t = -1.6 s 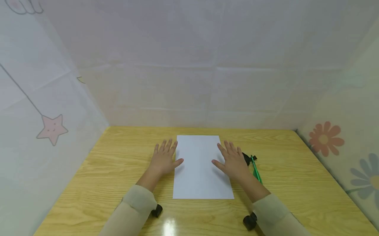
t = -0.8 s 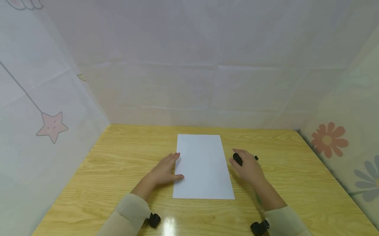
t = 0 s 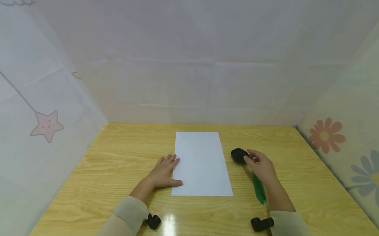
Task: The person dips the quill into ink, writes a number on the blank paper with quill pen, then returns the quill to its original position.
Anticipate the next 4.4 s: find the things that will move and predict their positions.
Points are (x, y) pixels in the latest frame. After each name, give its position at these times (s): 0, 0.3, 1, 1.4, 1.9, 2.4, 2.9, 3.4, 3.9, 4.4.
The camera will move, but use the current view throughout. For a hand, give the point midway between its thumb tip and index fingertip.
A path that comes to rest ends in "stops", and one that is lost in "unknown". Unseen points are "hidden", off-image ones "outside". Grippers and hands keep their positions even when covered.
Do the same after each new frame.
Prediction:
green feather quill pen: (257, 181) (258, 178) (258, 178) (258, 178) (258, 178) (259, 176) (258, 174) (255, 173) (254, 168) (251, 162)
right hand: (251, 153) (256, 155) (259, 160) (258, 161) (257, 161) (260, 159) (260, 154) (260, 153) (264, 151) (261, 152)

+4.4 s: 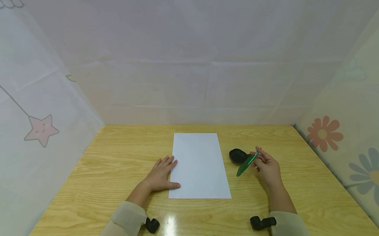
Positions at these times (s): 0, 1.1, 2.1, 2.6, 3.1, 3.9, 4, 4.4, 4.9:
green feather quill pen: (248, 163) (270, 142) (274, 148) (273, 149) (267, 146) (264, 146) stops
right hand: (259, 152) (260, 153) (258, 153) (256, 154) (250, 152) stops

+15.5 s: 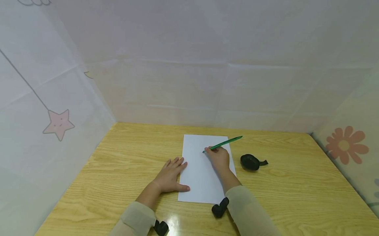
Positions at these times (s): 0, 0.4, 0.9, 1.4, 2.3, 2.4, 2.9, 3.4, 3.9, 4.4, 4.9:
green feather quill pen: hidden (222, 144) (221, 145) (220, 145) (219, 148) (219, 148) (219, 149) (218, 150) (218, 151) stops

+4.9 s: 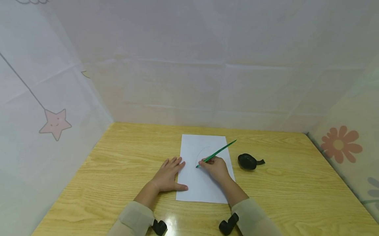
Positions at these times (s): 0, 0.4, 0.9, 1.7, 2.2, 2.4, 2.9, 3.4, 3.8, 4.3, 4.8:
green feather quill pen: (216, 153) (216, 155) (217, 156) (218, 158) (219, 159) (220, 159) (222, 161) (225, 161) (227, 162) (230, 161) (232, 160)
right hand: (204, 163) (205, 165) (205, 166) (207, 170) (208, 171) (209, 172) (211, 173) (214, 174) (217, 174) (219, 174) (221, 173)

